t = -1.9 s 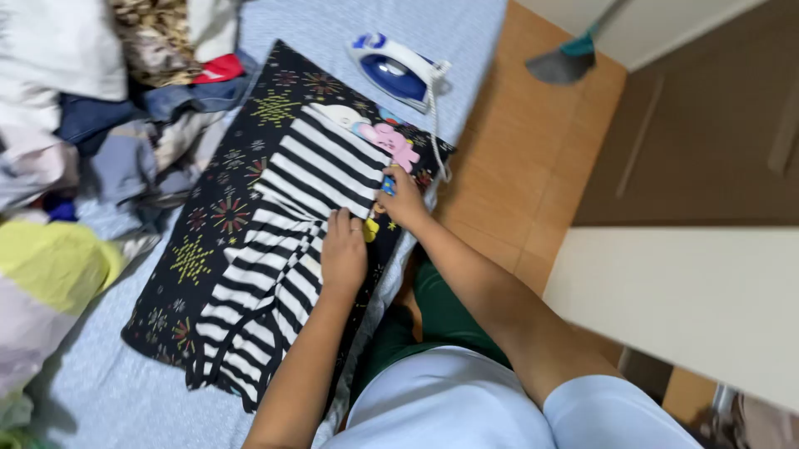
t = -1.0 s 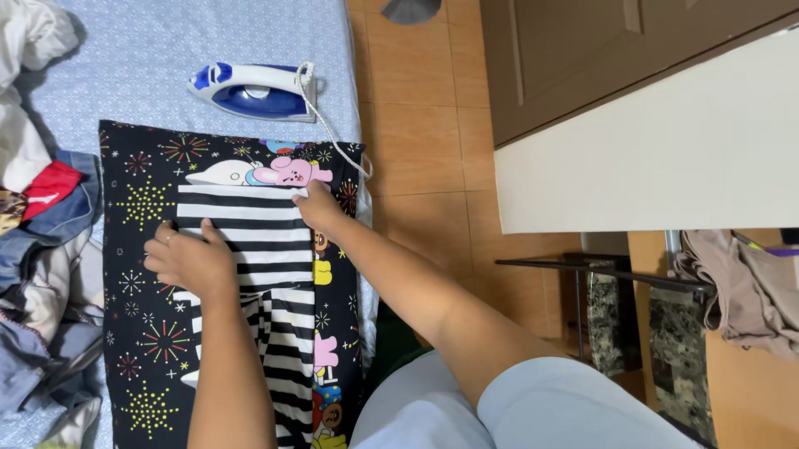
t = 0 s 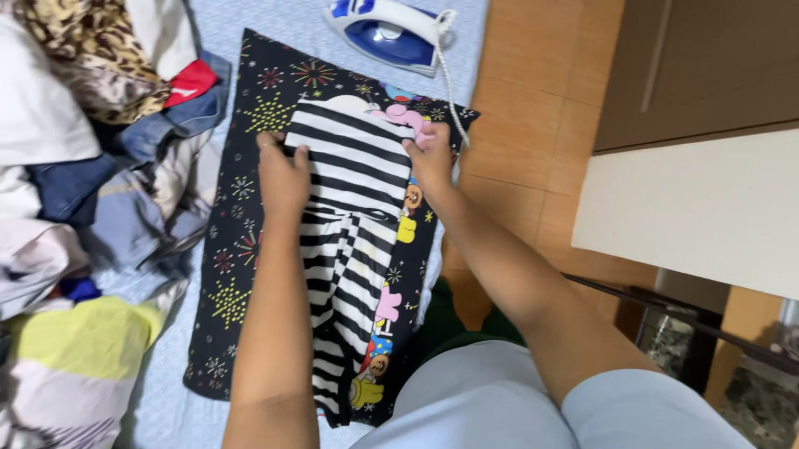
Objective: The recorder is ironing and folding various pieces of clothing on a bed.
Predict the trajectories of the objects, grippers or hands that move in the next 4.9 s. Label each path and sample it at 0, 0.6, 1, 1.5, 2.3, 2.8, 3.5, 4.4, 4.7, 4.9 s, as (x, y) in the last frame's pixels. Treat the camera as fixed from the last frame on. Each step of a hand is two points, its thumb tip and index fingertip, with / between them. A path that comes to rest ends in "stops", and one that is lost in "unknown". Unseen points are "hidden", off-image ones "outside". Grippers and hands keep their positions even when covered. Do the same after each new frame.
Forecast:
black and white striped garment: (340, 218) (350, 214) (367, 199) (344, 249) (360, 249) stops
blue and white iron: (390, 34) (390, 34) (390, 34) (390, 34) (390, 34) (390, 34) (505, 19) (474, 137) (463, 168) (455, 168)
left hand: (301, 147)/(279, 139) (313, 182)/(293, 163) (320, 183)/(315, 156) (369, 141)/(349, 115) (405, 149)/(361, 128) (422, 142)/(393, 113) (415, 199)/(362, 184) (440, 212)/(362, 190) stops
right hand: (404, 141)/(425, 130) (403, 209)/(423, 191) (433, 177)/(449, 156) (471, 164)/(459, 153) (485, 171)/(462, 137) (440, 208)/(439, 125) (475, 65)/outside (473, 132)/(452, 117) (453, 168)/(430, 146) (440, 176)/(433, 146)

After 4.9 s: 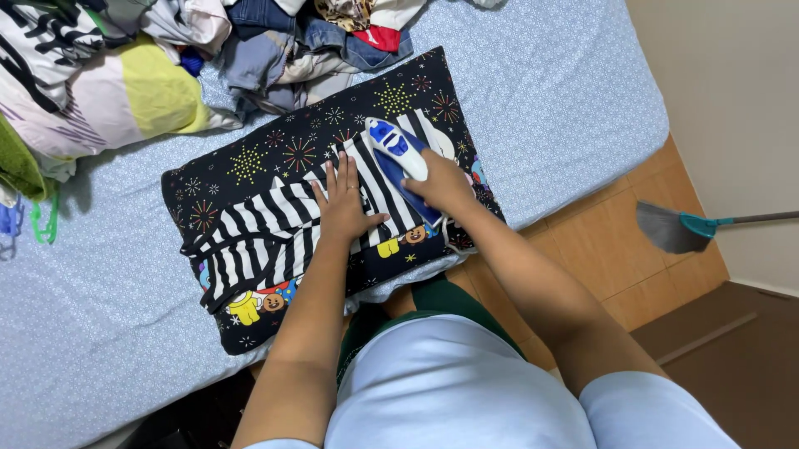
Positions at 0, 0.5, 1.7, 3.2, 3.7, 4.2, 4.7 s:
blue and white iron: (402, 165) (397, 171) (388, 179) (405, 167) (413, 157) (415, 143) (376, 145)
right hand: (402, 185)/(416, 167) (400, 187)/(411, 173) (385, 194)/(401, 171) (410, 177)/(424, 161) (413, 167)/(426, 153) (421, 153)/(434, 147) (375, 154)/(393, 143)

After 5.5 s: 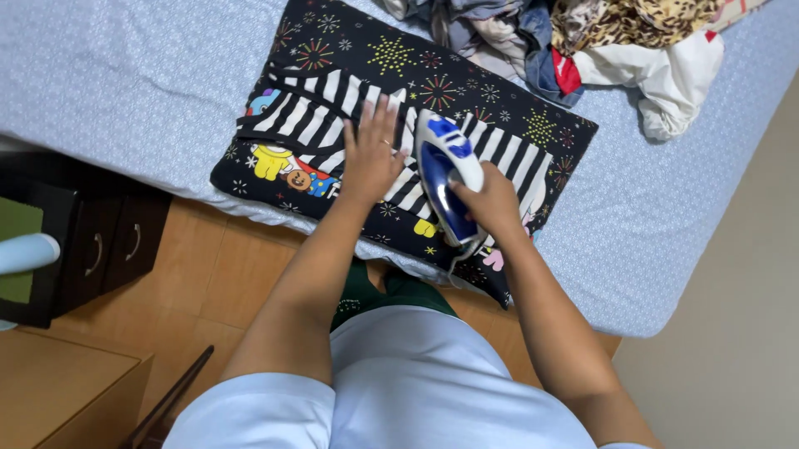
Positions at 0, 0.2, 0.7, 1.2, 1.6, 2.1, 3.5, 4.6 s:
black and white striped garment: (406, 150) (406, 150) (406, 150) (406, 150) (406, 150) (406, 150) (406, 150) (381, 132)
blue and white iron: (448, 172) (410, 143) (383, 118) (383, 126) (395, 181) (459, 172) (571, 213) (579, 221)
left hand: (414, 159)/(397, 109) (378, 147)/(358, 102) (365, 147)/(353, 100) (333, 128)/(339, 89) (333, 124)/(337, 88) (413, 152)/(407, 111) (482, 231)/(511, 192) (393, 192)/(396, 152)
right hand: (453, 183)/(466, 174) (420, 159)/(437, 152) (402, 136)/(422, 126) (406, 141)/(425, 128) (411, 209)/(424, 185) (457, 180)/(478, 182) (562, 218)/(588, 222) (470, 97)/(467, 89)

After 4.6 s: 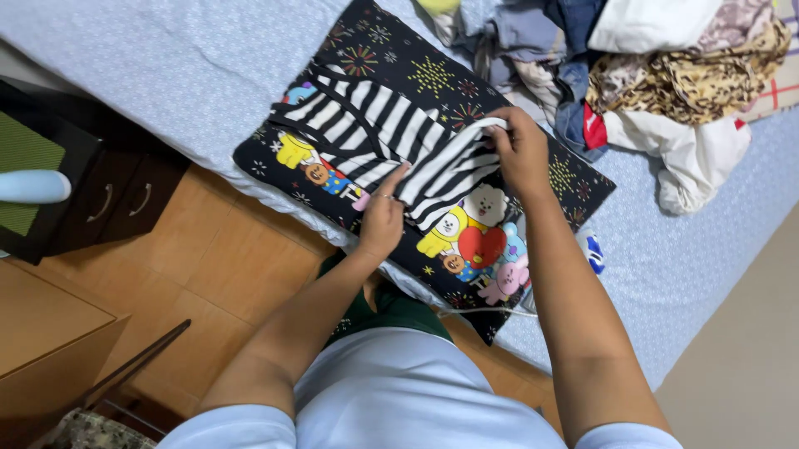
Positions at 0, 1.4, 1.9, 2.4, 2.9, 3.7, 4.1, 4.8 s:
black and white striped garment: (399, 143) (412, 153) (401, 149) (387, 142) (401, 132) (518, 168) (541, 168) (572, 194)
left hand: (400, 204)/(411, 165) (371, 177)/(369, 175) (374, 172)/(368, 171) (336, 170)/(338, 168) (336, 160)/(323, 143) (458, 119)/(459, 111) (425, 149)/(416, 120) (435, 164)/(438, 123)
right hand: (493, 128)/(492, 120) (489, 161)/(502, 162) (435, 126)/(459, 103) (402, 83)/(410, 77) (479, 132)/(493, 129) (528, 182)/(541, 177) (476, 228)/(504, 228) (492, 226)/(516, 222)

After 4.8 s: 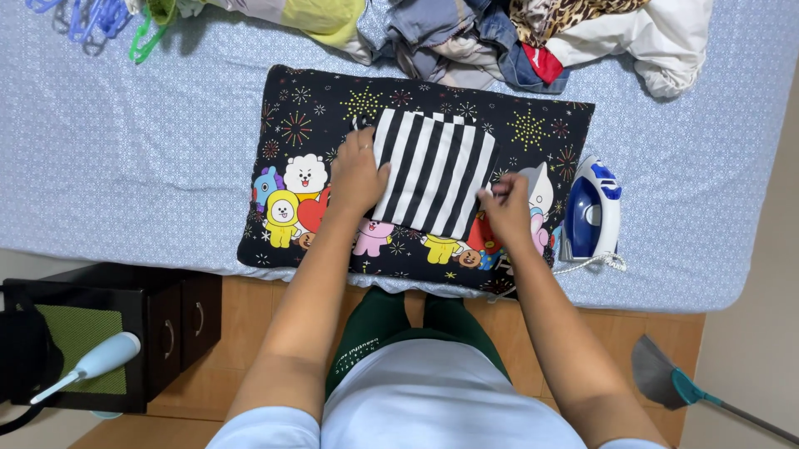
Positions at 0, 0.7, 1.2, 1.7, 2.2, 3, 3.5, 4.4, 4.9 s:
black and white striped garment: (431, 172) (397, 170) stops
blue and white iron: (591, 212) (588, 211) (600, 171) (504, 153) (495, 160) (495, 156) (497, 161) (434, 172) (408, 180)
left hand: (388, 168)/(371, 131) (405, 158)/(392, 114) (507, 198)/(521, 175) (504, 187)/(510, 152) (495, 189)/(489, 155) (489, 183)/(499, 154) (494, 187)/(495, 153) (392, 201)/(377, 155) (362, 199)/(347, 159)
right hand: (478, 194)/(501, 179) (589, 218)/(623, 209) (608, 190)/(631, 179) (544, 155)/(537, 150) (530, 158)/(526, 156) (526, 153)/(528, 148) (526, 153)/(524, 152) (453, 198)/(453, 164) (422, 201)/(382, 175)

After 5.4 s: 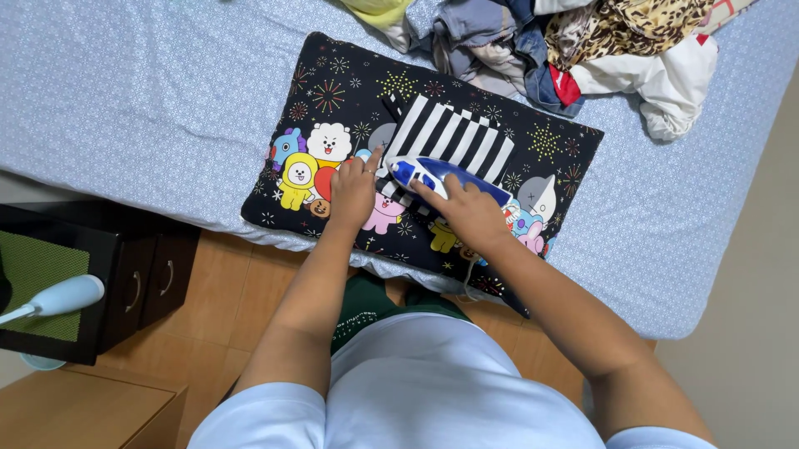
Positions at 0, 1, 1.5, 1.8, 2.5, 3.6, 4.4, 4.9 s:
black and white striped garment: (447, 150) (447, 150) (447, 150) (447, 150) (498, 170) (510, 175) (470, 157) (482, 155)
blue and white iron: (443, 183) (463, 179) (468, 154) (489, 152) (553, 201) (561, 232) (577, 223) (557, 214)
left hand: (370, 179)/(379, 147) (369, 180)/(384, 149) (420, 189)/(420, 136) (416, 189)/(420, 134) (462, 147)/(442, 101) (479, 150)/(490, 123) (390, 153)/(375, 130) (414, 165)/(419, 125)
right hand: (452, 205)/(414, 182) (482, 207)/(455, 174) (489, 172)/(466, 135) (507, 157)/(489, 121) (563, 210)/(577, 171) (569, 243)/(597, 210) (586, 236)/(619, 201) (567, 224)/(599, 188)

